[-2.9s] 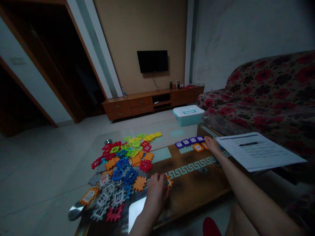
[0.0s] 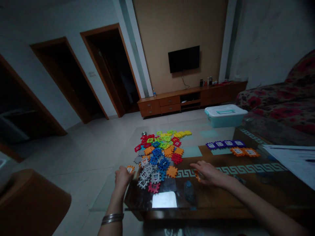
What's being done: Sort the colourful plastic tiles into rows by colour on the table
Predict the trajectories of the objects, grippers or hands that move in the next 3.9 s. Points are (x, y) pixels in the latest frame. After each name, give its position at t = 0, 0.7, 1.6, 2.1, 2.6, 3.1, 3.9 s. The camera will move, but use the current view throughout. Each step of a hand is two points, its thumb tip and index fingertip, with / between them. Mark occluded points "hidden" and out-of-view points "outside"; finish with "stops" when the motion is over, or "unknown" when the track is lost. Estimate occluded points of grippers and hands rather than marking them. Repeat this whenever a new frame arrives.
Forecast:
orange tile with white window: (198, 176) (189, 181) (221, 156) (225, 153) stops
orange tile with white window: (130, 170) (172, 169) hidden hidden hidden hidden hidden
plain orange tile: (172, 172) (172, 172) (172, 172) (172, 172) (172, 172) (172, 176) (171, 183)
left hand: (131, 172)/(126, 169) (177, 187)/(179, 172) (143, 163)/(147, 157) (144, 165)/(147, 158) (145, 167)/(145, 159) (136, 164)/(135, 162) (142, 165)/(136, 163)
right hand: (202, 179)/(190, 167) (195, 185)/(183, 170) (227, 161)/(220, 156) (230, 155)/(223, 152) (208, 153)/(202, 151) (164, 169)/(159, 165) (167, 174)/(165, 171)

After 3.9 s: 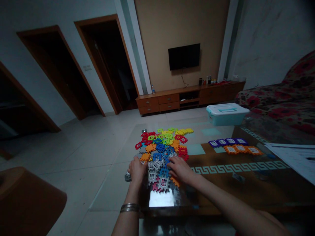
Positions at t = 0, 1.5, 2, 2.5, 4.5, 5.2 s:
orange tile with white window: hidden (146, 153) (147, 152) (147, 152) (222, 147) (220, 149)
left hand: (144, 162)/(138, 161) (150, 153)/(145, 152) (150, 151)/(145, 151) (152, 153)/(147, 152) (220, 152)/(220, 147) (158, 164)/(157, 161)

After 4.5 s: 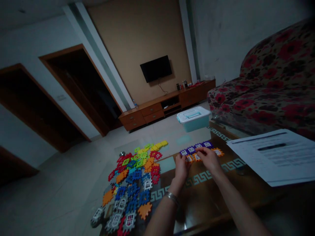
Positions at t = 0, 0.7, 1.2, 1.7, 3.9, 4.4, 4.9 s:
orange tile with white window: hidden hidden hidden hidden (175, 168) (214, 149) (213, 150)
left hand: (190, 165)/(189, 160) (129, 198)/(129, 193) (124, 195)/(127, 192) unknown
right hand: (198, 152)/(195, 151) (160, 193)/(154, 193) (140, 211)/(139, 209) (146, 216)/(143, 210) (181, 173)/(173, 162) (220, 153)/(212, 148) (218, 150)/(211, 146)

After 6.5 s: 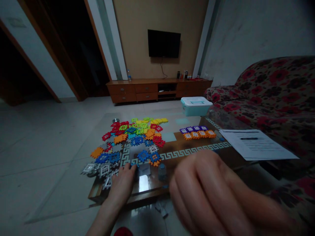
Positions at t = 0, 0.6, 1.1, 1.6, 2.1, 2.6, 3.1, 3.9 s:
blue tile: (143, 156) (146, 157) (152, 170) (148, 173) (147, 174) (148, 174) (193, 153) (200, 151)
left hand: (130, 178)/(136, 169) (140, 163)/(141, 155) (144, 179)/(152, 167) (128, 177)/(132, 166) (129, 172)/(134, 163) (138, 169)/(135, 159) (138, 155)/(134, 147) (140, 158)/(141, 147)

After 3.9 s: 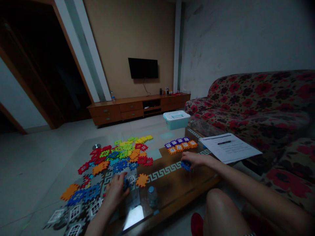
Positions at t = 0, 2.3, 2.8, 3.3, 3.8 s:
blue tile: (186, 165) (198, 152) stops
blue tile: (125, 184) hidden (118, 189) (165, 177) (167, 173)
left hand: (125, 188)/(126, 174) (116, 194)/(120, 175) (114, 196)/(114, 186) (163, 187)/(163, 172) (168, 181)/(164, 165)

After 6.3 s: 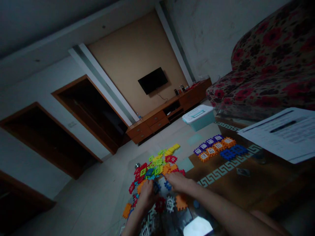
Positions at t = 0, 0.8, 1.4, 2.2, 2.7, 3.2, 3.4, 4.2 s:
blue tile: (168, 186) (183, 190) (199, 187) (193, 203) (198, 196) (214, 168) (216, 166) (219, 162)
blue tile: (156, 187) (172, 196) (184, 196) (192, 206) hidden hidden hidden hidden
left hand: (156, 195)/(156, 187) (173, 203)/(170, 192) (185, 205)/(181, 187) (194, 218)/(182, 188) (178, 204)/(174, 188) (163, 200)/(160, 190) (163, 200)/(161, 190) (149, 203)/(147, 194)

